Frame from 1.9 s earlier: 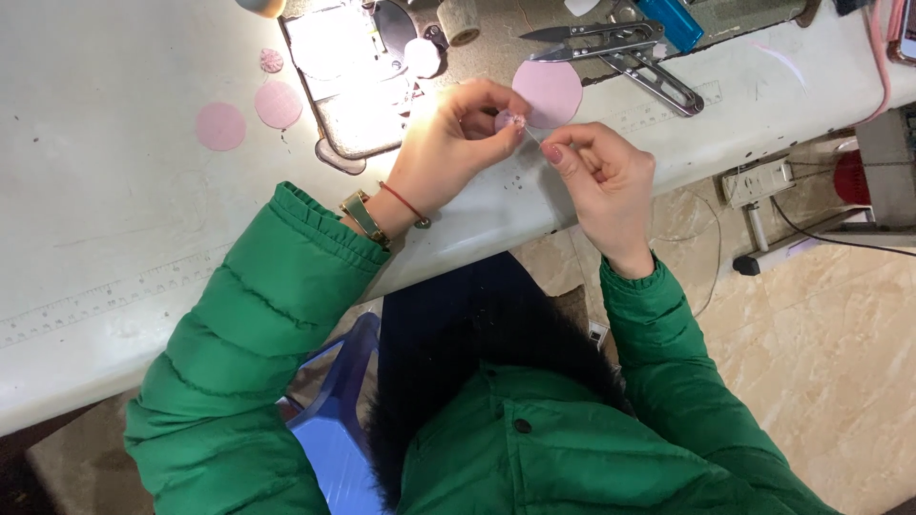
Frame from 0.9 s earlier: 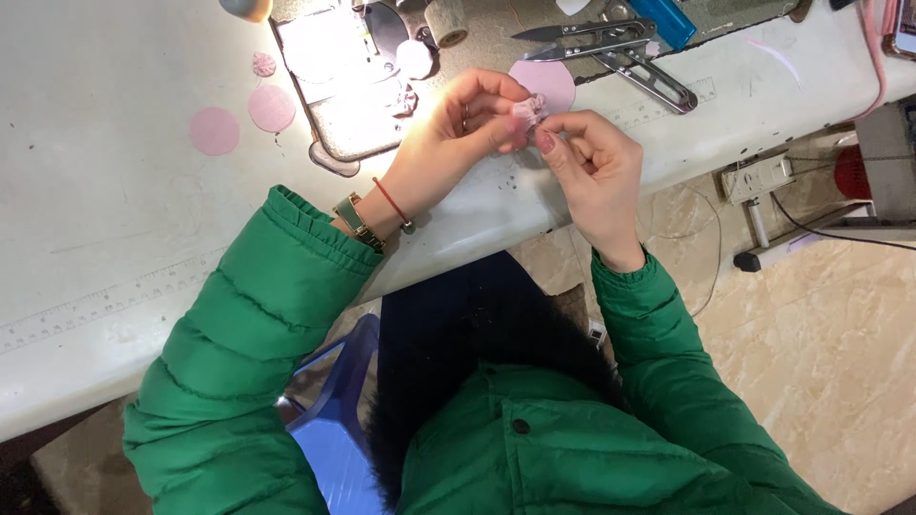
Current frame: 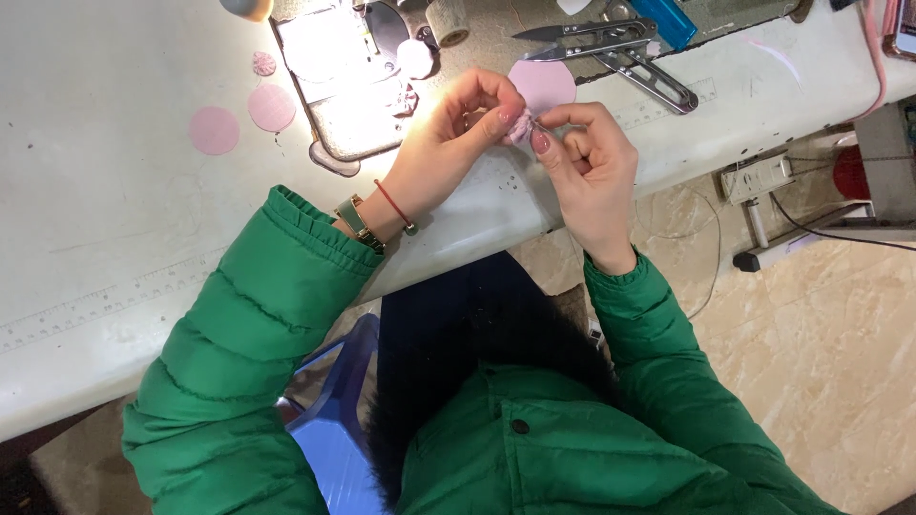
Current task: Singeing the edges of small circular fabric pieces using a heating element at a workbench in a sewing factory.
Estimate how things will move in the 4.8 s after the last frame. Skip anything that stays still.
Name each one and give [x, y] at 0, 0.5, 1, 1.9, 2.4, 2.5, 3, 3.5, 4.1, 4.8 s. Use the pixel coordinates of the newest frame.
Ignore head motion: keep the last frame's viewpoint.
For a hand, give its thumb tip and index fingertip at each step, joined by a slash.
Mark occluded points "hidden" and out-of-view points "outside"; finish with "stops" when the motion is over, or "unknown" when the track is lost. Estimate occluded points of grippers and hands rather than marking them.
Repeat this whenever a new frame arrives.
gathered pink fabric flower: [521, 127] [523, 117] [518, 115] [498, 102] [514, 94] [515, 95] [515, 106] [518, 112] [505, 103] [506, 111]
sewing needle with white thread: [535, 123] [538, 122] [553, 117] hidden hidden hidden hidden hidden hidden [527, 114]
left hand: [513, 107]/[516, 114] [520, 125]/[518, 107] [517, 113]/[522, 100] [485, 80]/[495, 100] [510, 96]/[511, 81] [509, 100]/[510, 78] [507, 102]/[514, 95] [523, 119]/[513, 95] [501, 108]/[495, 102] [504, 107]/[501, 108]
right hand: [537, 131]/[545, 129] [546, 127]/[548, 129] [567, 121]/[564, 118] [829, 60]/[822, 74] [591, 123]/[597, 122] [557, 131]/[557, 116] [537, 130]/[534, 94] [546, 122]/[537, 98] [534, 127]/[523, 102] [538, 118]/[521, 97]

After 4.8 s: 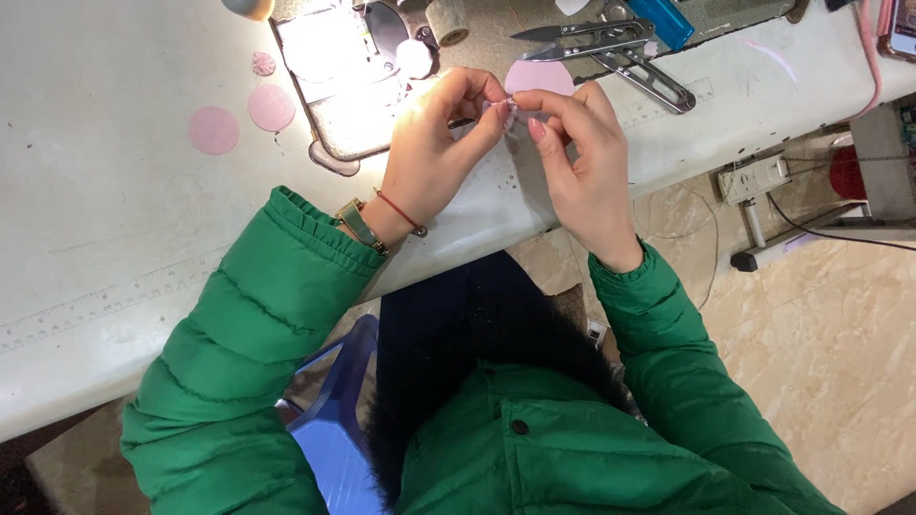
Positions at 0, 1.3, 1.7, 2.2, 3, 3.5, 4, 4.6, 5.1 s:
gathered pink fabric flower: [505, 112] [521, 111] [514, 100] [517, 105] [530, 110] [518, 116] [523, 121] [523, 116] [518, 112]
left hand: [504, 107]/[500, 109] [514, 108]/[514, 101] [509, 99]/[508, 83] [509, 100]/[499, 87] [510, 110]/[514, 100] [513, 117]/[519, 95] [515, 118]/[520, 108] [516, 112]/[519, 102] [505, 101]/[509, 98]
right hand: [537, 119]/[521, 97] [551, 117]/[538, 96] [570, 126]/[545, 118] [534, 121]/[542, 107] [561, 115]/[564, 91] [535, 113]/[535, 98] [550, 114]/[548, 115] [658, 82]/[652, 62] [769, 63]/[760, 64]

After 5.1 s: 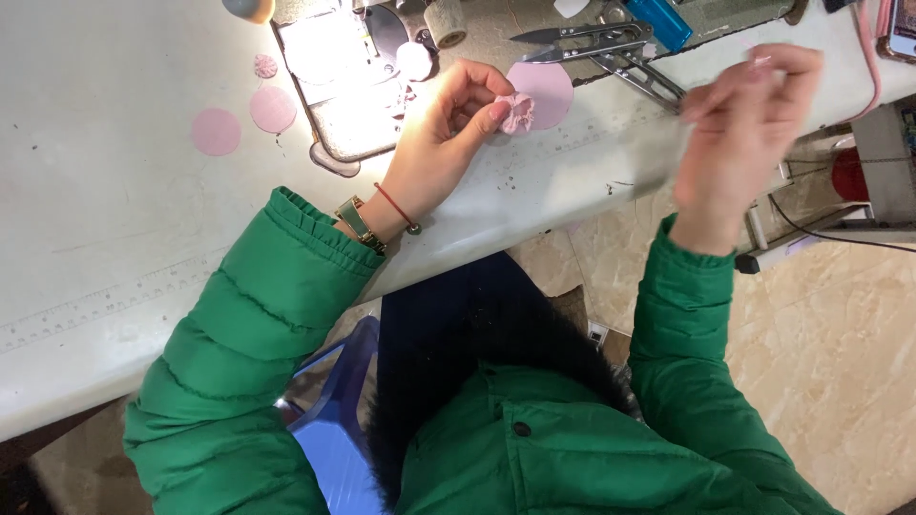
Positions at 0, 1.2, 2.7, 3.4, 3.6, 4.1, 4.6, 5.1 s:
left hand: [503, 103]/[507, 100] [517, 118]/[519, 119] [505, 100]/[510, 105] [506, 104]/[512, 107] stops
right hand: [764, 64]/[755, 65] [531, 115]/[528, 127] [529, 124]/[523, 95] [533, 121]/[524, 100] [535, 122]/[529, 104] [538, 126]/[529, 111] stops

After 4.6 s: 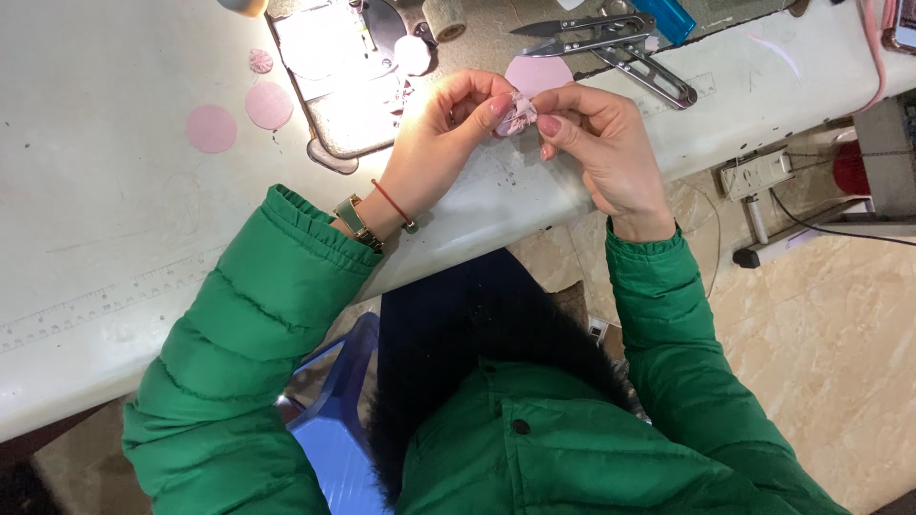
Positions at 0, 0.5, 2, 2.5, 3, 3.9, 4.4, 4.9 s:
gathered pink fabric flower: [517, 116] [518, 117] [518, 125] [524, 129] [525, 134] [524, 143] stops
left hand: [503, 99]/[511, 106] [506, 100]/[511, 109] [509, 106]/[518, 113] [517, 113]/[530, 93] [522, 117]/[524, 130] stops
right hand: [540, 120]/[531, 108] [540, 121]/[533, 109] [541, 124]/[538, 116] [545, 121]/[545, 120] [540, 127]/[536, 109] [545, 134]/[538, 128] stops

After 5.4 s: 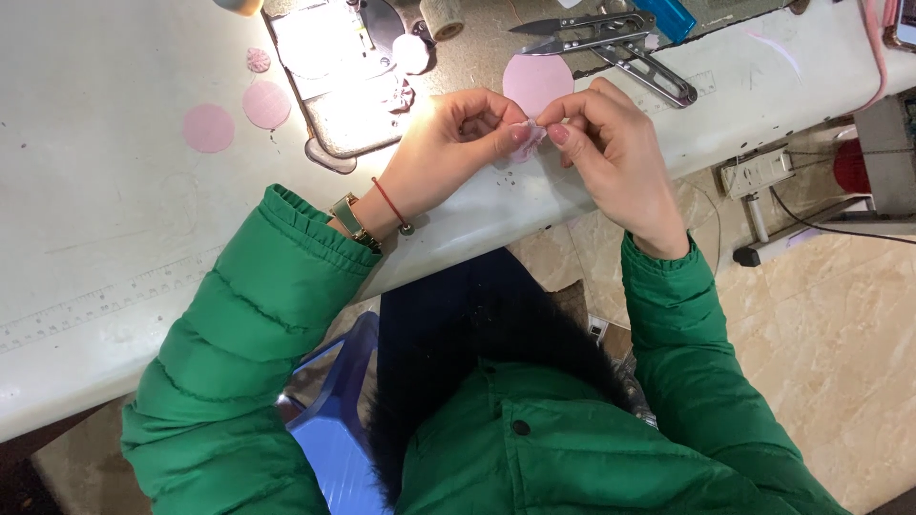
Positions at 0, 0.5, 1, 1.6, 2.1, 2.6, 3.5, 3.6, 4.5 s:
gathered pink fabric flower: [527, 140] [528, 141] [530, 144] [534, 135] [520, 117] [517, 115] [503, 102] [504, 101] [512, 98]
sewing needle with white thread: [544, 126] [545, 127] [546, 130] [552, 116] [526, 111] [544, 150] [580, 226] [588, 231] hidden
left hand: [530, 129]/[527, 138] [526, 129]/[529, 137] [528, 131]/[532, 139] [527, 127]/[529, 133] [518, 113]/[511, 120] [517, 124]/[501, 126] [501, 98]/[475, 108] [496, 99]/[473, 109] [508, 104]/[490, 84]
right hand: [549, 125]/[540, 125] [553, 125]/[544, 126] [552, 128]/[547, 132] [555, 116]/[557, 100] [527, 129]/[535, 104] [522, 120]/[518, 114] [670, 282]/[662, 265] [678, 283]/[672, 272] [525, 112]/[527, 107]

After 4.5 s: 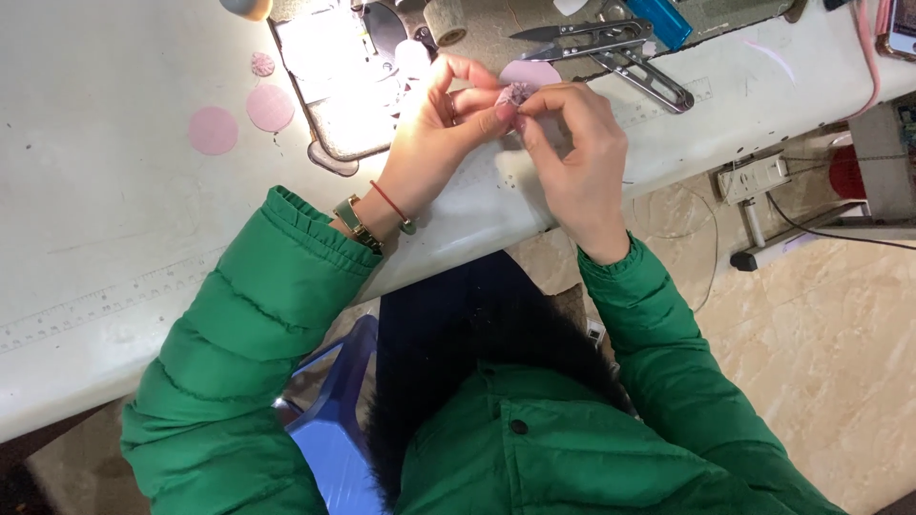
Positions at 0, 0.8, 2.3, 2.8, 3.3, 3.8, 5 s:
sewing needle with white thread: hidden hidden hidden [523, 138] [520, 149] [565, 148] [510, 131]
left hand: [508, 108]/[491, 89] [505, 104]/[513, 86] [523, 126]/[516, 109] [509, 115]/[518, 96] [513, 116]/[521, 103] [502, 107]/[532, 98] [498, 122]/[513, 97]
right hand: [525, 116]/[527, 112] [530, 122]/[540, 112] [501, 145]/[542, 115] [533, 141]/[522, 129] [533, 157]/[520, 168] [579, 123]/[580, 131] [514, 135]/[543, 175]

